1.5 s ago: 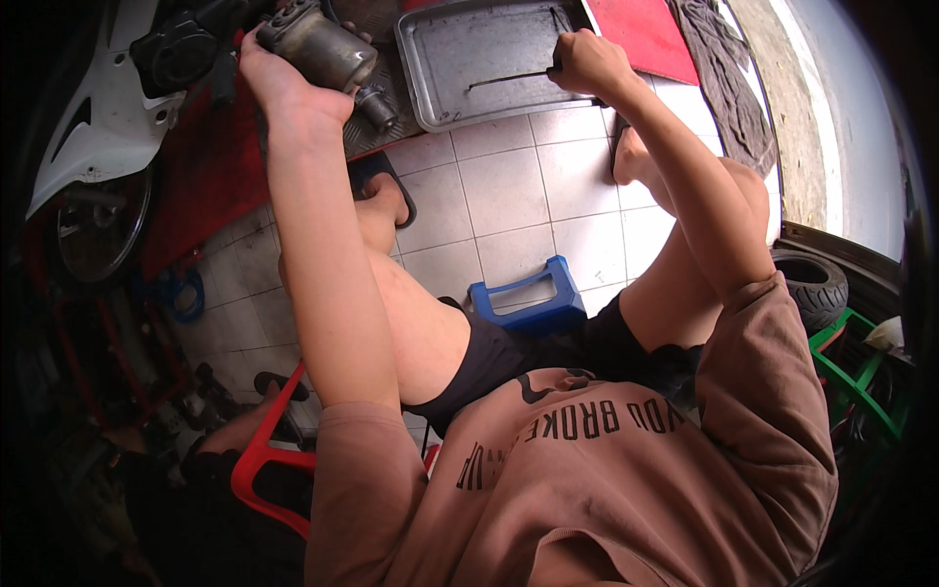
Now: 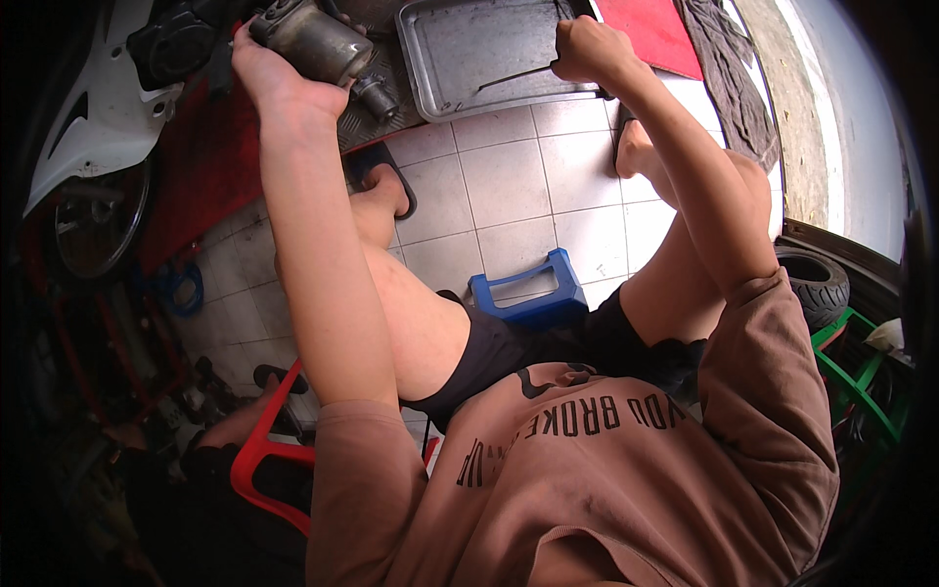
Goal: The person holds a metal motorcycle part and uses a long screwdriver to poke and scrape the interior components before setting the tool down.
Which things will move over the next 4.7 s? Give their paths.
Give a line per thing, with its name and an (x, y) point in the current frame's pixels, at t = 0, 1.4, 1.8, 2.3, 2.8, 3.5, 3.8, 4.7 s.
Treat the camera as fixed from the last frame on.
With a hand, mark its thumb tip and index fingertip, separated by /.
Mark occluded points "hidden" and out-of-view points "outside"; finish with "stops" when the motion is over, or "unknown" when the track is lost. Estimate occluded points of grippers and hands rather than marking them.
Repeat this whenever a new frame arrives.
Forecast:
cylindrical metal starter motor: (314, 43) (304, 49) (310, 45) (315, 44) (323, 44) (344, 44) (350, 46) (384, 32)
long blue-handled screwdriver: (538, 70) (536, 68) (535, 70) (533, 70) (541, 58) (556, 23) (557, 3) (577, 3)
left hand: (258, 28)/(313, 4) (247, 39)/(303, 13) (253, 34)/(309, 9) (258, 30)/(315, 6) (264, 25)/(319, 3) (286, 24)/(336, 5) (293, 33)/(340, 15) (326, 30)/(378, 3)
right hand: (575, 60)/(564, 46) (569, 55)/(568, 51) (568, 56)/(567, 54) (566, 55)/(567, 54) (583, 52)/(577, 39) (602, 33)/(608, 24) (615, 24)/(618, 12) (640, 27)/(640, 14)

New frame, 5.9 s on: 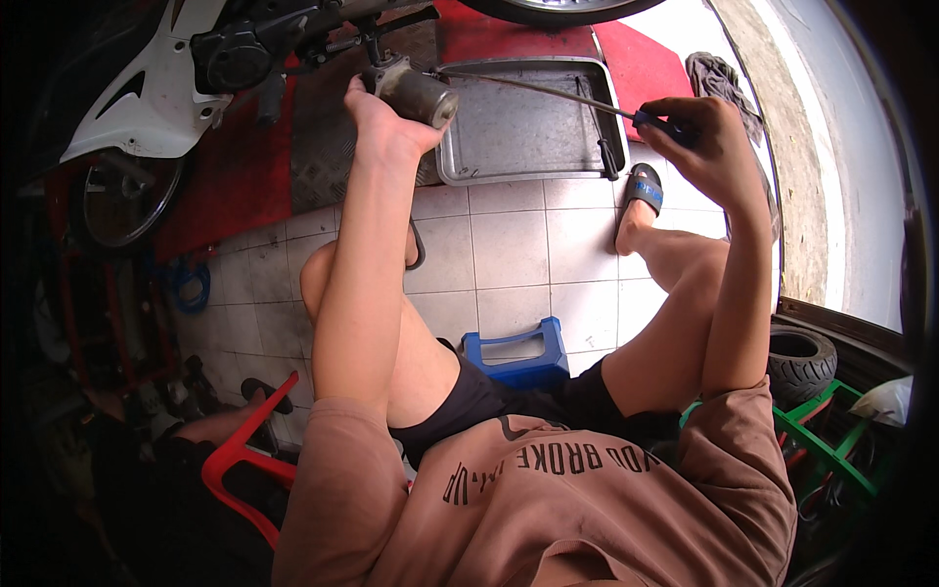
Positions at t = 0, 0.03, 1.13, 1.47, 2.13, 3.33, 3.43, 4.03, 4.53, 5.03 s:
cylindrical metal starter motor: (412, 94) (413, 94) (408, 89) (407, 89) (392, 84) (371, 83) (368, 83) (374, 80) (383, 78) (382, 79)
long blue-handled screwdriver: (575, 97) (575, 97) (572, 97) (571, 96) (561, 93) (527, 96) (528, 96) (497, 108) stops
left hand: (359, 81)/(406, 60) (359, 82)/(406, 61) (358, 74)/(401, 53) (355, 74)/(398, 53) (342, 77)/(375, 48) (316, 66)/(345, 43) (315, 67)/(344, 43) (322, 70)/(357, 44) stops
right hand: (649, 130)/(649, 116) (650, 130)/(650, 116) (649, 129)/(649, 112) (645, 127)/(648, 113) (633, 126)/(634, 128) (599, 129)/(591, 139) (600, 130)/(591, 137) (584, 143)/(576, 149) stops

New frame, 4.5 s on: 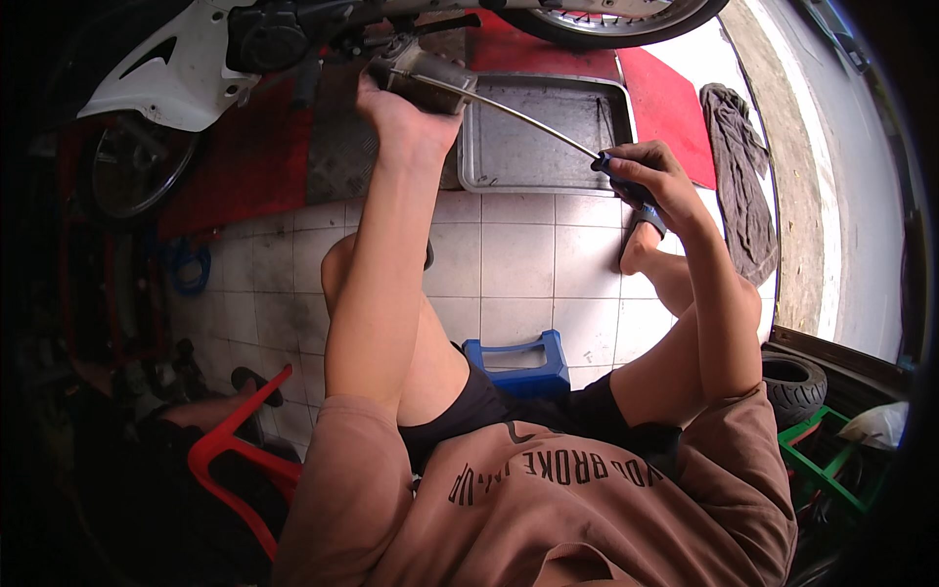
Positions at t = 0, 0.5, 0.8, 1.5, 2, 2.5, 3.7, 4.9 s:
long blue-handled screwdriver: (528, 119) (529, 121) (532, 121) (527, 118) (524, 119) (531, 111) (530, 105) (539, 97)
left hand: (372, 66)/(411, 43) (366, 68)/(406, 38) (372, 71)/(410, 50) (370, 75)/(409, 52) (367, 71)/(404, 51) (354, 83)/(392, 45) stops
right hand: (606, 163)/(596, 166) (605, 166)/(600, 169) (606, 171)/(615, 154) (604, 164)/(615, 158) (597, 176)/(606, 157) (610, 167)/(614, 155) (610, 166)/(615, 154) (625, 159)/(636, 149)

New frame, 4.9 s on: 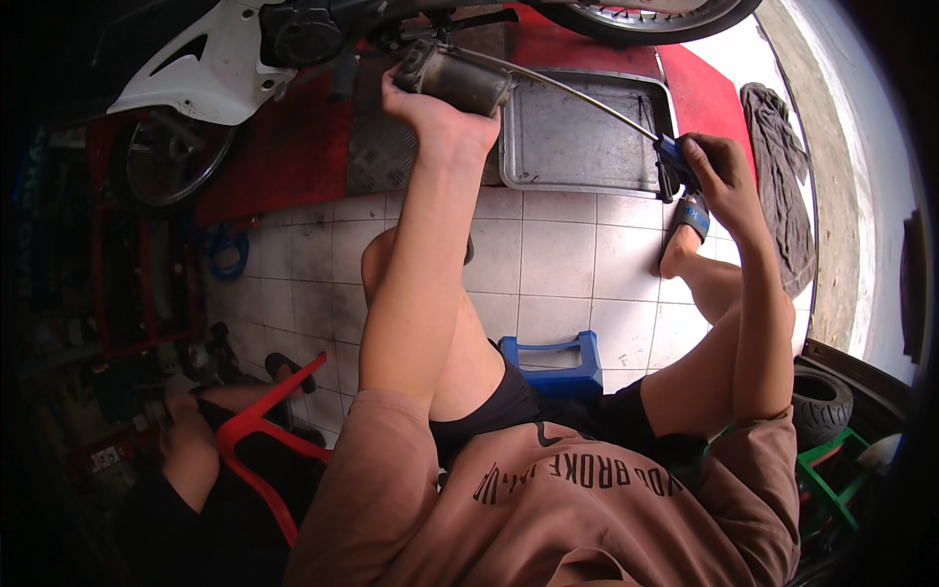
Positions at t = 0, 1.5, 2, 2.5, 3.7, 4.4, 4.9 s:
right hand: (668, 161)/(679, 151) (658, 157)/(670, 133) (659, 166)/(670, 150) stops

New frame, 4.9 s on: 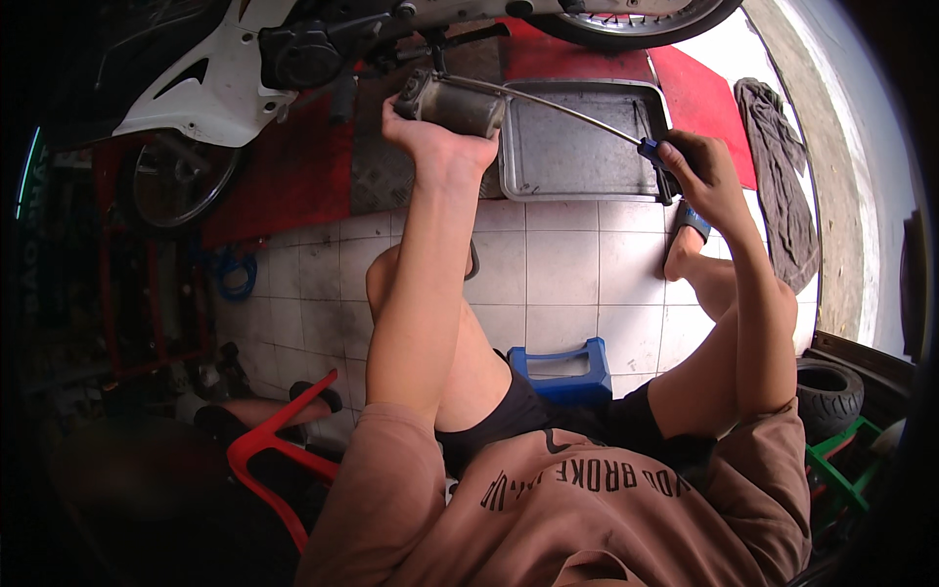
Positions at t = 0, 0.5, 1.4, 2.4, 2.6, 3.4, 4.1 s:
left hand: (395, 101)/(431, 64) (395, 103)/(431, 65) (397, 103)/(434, 67) (398, 104)/(435, 68) (397, 100)/(436, 71) (393, 104)/(427, 89) (391, 110)/(431, 82)
right hand: (650, 172)/(665, 154) (649, 149)/(661, 149) (649, 165)/(663, 144) (650, 159)/(665, 147) (654, 139)/(664, 141) (653, 152)/(662, 135) (647, 162)/(658, 134)

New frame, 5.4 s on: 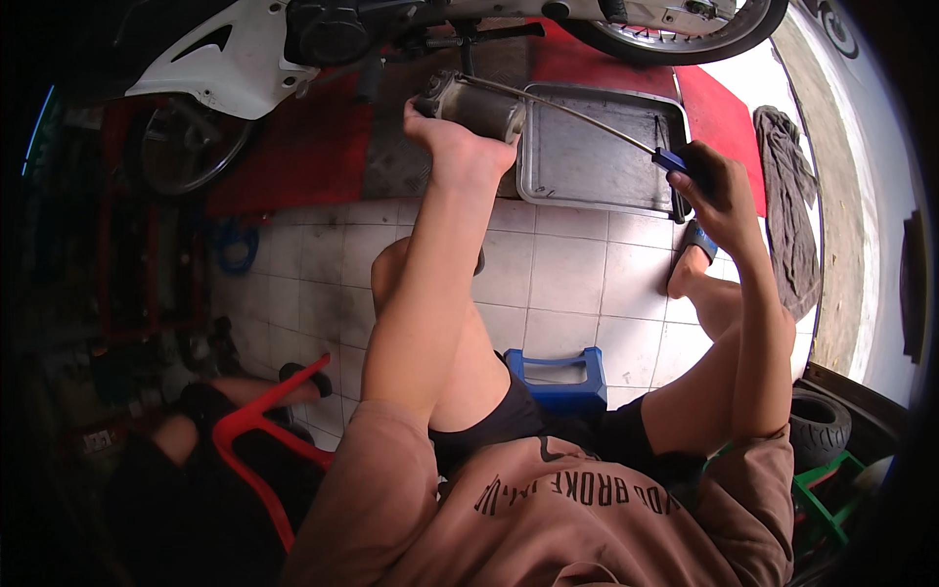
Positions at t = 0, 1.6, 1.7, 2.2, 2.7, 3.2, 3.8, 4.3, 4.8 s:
cylindrical metal starter motor: (471, 107) (479, 111) (483, 109) (468, 117) (438, 129) (439, 130) (475, 121) (443, 128) (427, 126)
long blue-handled screwdriver: (587, 117) (597, 119) (605, 120) (604, 119) (559, 112) (561, 120) (605, 126) (580, 123) (585, 132)
left hand: (419, 101)/(459, 68) (421, 103)/(461, 78) (424, 99)/(463, 78) (412, 113)/(451, 90) (383, 130)/(418, 93) (383, 134)/(416, 98) (416, 123)/(444, 105) (380, 132)/(415, 99) (367, 131)/(405, 89)
right hand: (668, 172)/(684, 167) (682, 162)/(689, 159) (685, 164)/(690, 157) (666, 149)/(666, 113) (648, 146)/(657, 119) (657, 162)/(663, 137) (673, 158)/(680, 150) (668, 166)/(672, 138) (658, 178)/(666, 151)

